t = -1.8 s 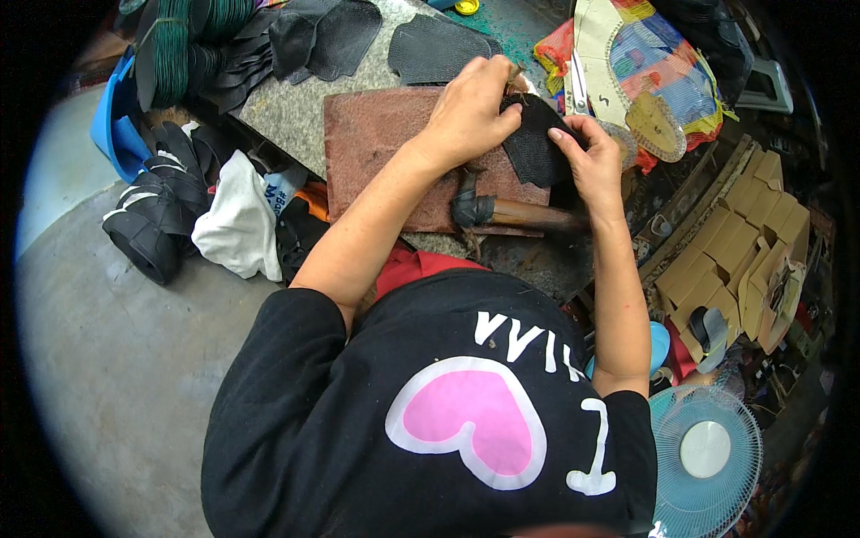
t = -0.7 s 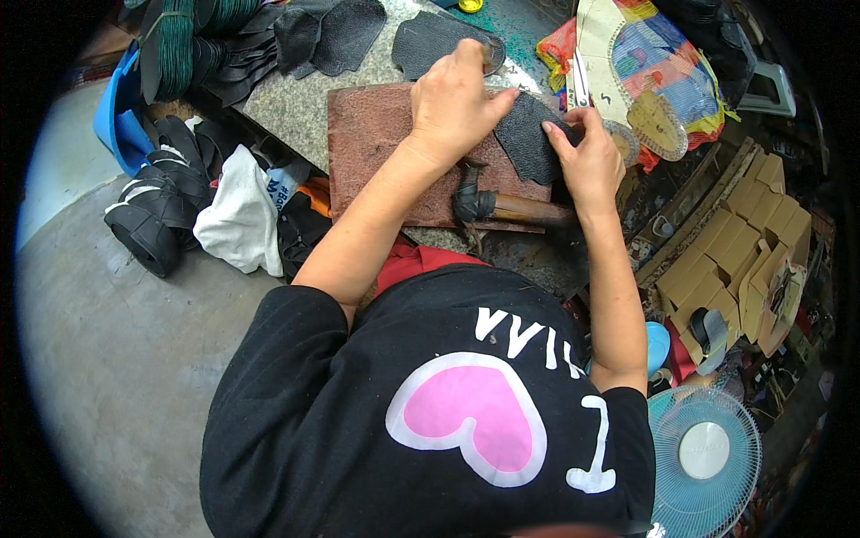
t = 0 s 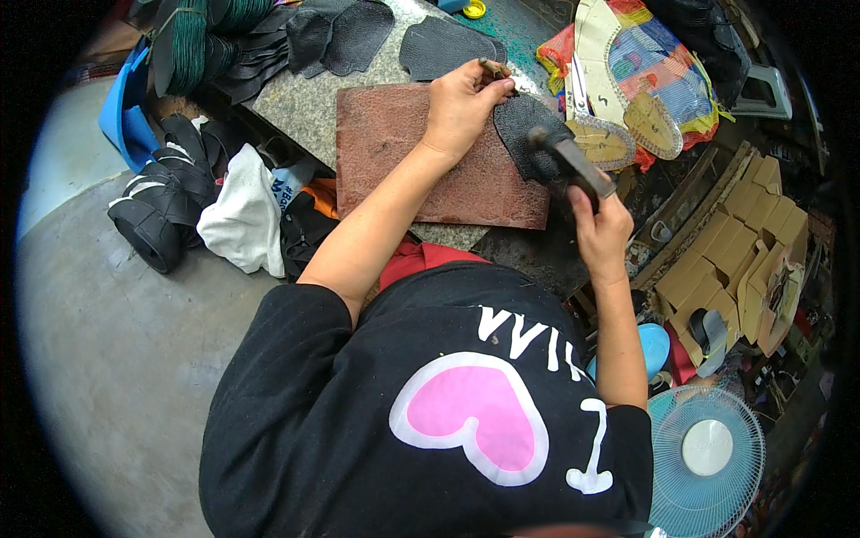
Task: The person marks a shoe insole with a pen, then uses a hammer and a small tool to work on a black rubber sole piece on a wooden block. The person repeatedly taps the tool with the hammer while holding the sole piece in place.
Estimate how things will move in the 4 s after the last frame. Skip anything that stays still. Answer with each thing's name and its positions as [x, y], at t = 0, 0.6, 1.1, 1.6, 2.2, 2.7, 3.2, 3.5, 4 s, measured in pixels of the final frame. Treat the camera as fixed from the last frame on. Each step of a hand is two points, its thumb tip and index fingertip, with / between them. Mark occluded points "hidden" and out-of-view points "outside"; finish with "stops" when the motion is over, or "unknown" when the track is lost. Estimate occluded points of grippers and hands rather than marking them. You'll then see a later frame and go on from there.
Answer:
hammer with wooden handle: [575, 172] [603, 133] [575, 145] [576, 143] [553, 181] [507, 196] stops
black textured sole piece: [524, 132] [540, 140] [525, 135] [526, 138] [541, 132] [534, 142] [537, 148] stops
small hand tool: [493, 71] [527, 88] [495, 68] [506, 70] [529, 82] [515, 77] [510, 74] stops
left hand: [509, 81]/[507, 76] [530, 94]/[529, 83] [513, 80]/[511, 75] [521, 84]/[518, 77] [531, 90]/[528, 80] [523, 87]/[525, 80] [526, 108]/[522, 92] [519, 106]/[508, 90] [529, 109]/[516, 92]
right hand: [570, 189]/[582, 168] [595, 147]/[611, 130] [569, 157]/[584, 143] [575, 157]/[588, 142] [552, 193]/[564, 166] [552, 129]/[563, 112] [556, 128]/[556, 122] stops

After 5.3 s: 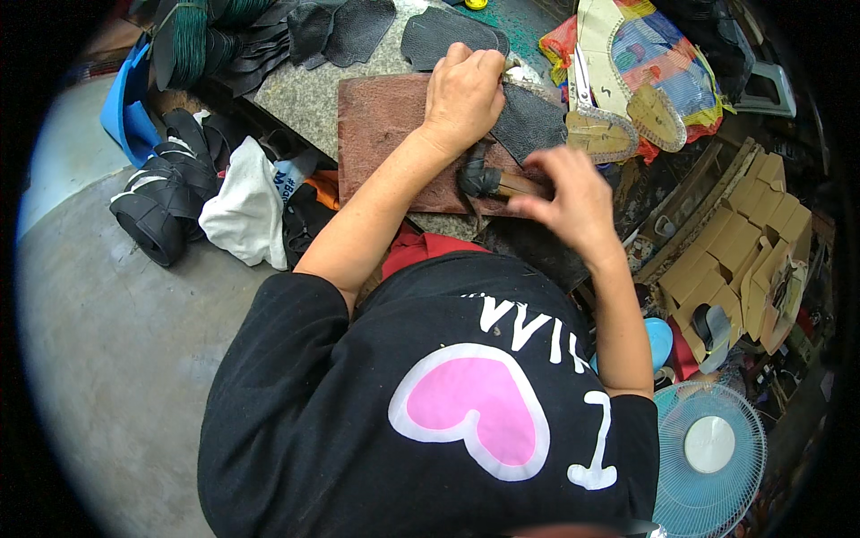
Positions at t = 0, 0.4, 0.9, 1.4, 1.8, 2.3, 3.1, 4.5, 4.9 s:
hammer with wooden handle: [511, 186] [543, 183] [566, 169] [564, 167] [561, 162] [564, 159] [568, 143] [573, 143] [606, 135]
small hand tool: hidden [457, 41] [476, 67] [487, 61] [490, 60] [489, 63] [485, 60] [483, 57] [512, 69]
left hand: [500, 84]/[497, 68] [484, 51]/[470, 50] [494, 76]/[493, 69] [499, 76]/[497, 70] [502, 72]/[499, 64] [504, 76]/[499, 68] [504, 68]/[502, 66] [504, 67]/[503, 64] [520, 81]/[518, 68]
right hand: [522, 192]/[538, 155] [547, 199]/[554, 169] [568, 187]/[579, 158] [565, 185]/[577, 156] [563, 181]/[575, 154] [566, 174]/[580, 153] [565, 165]/[577, 153] [572, 163]/[585, 150] [603, 162]/[619, 139]

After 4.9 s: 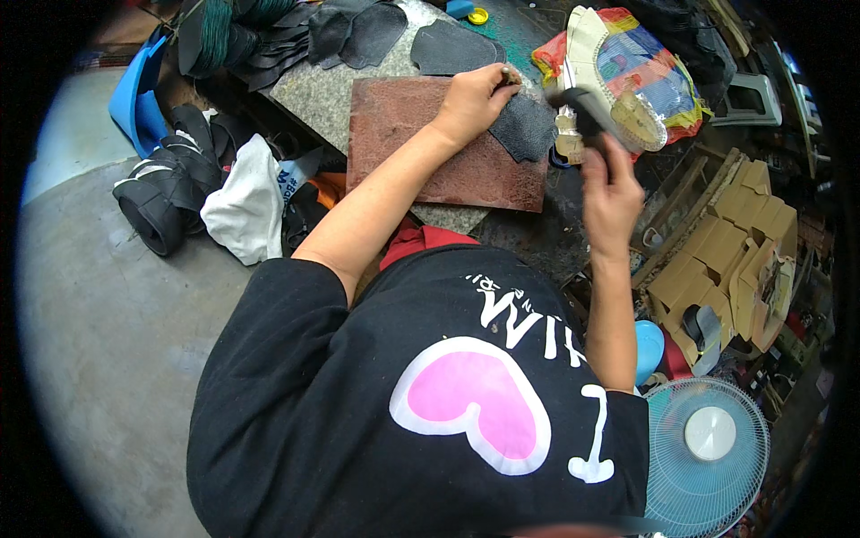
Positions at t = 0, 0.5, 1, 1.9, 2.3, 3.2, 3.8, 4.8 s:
hammer with wooden handle: [591, 132] [562, 146] [648, 141] [517, 182] [517, 183] [517, 183] [691, 170] [663, 156]
small hand tool: [508, 77] [501, 74] [521, 84] [493, 74] [493, 78] [495, 70] [535, 85] [539, 84]
left hand: [515, 88]/[513, 76] [514, 86]/[514, 76] [523, 93]/[523, 82] [505, 82]/[505, 76] [508, 88]/[507, 84] [511, 80]/[511, 76] [532, 93]/[534, 82] [531, 92]/[532, 85]
right hand: [589, 154]/[602, 135] [561, 165]/[573, 154] [630, 161]/[636, 142] [527, 180]/[537, 157] [553, 119]/[559, 114] [546, 150]/[561, 129] [646, 182]/[667, 142] [630, 167]/[646, 135]

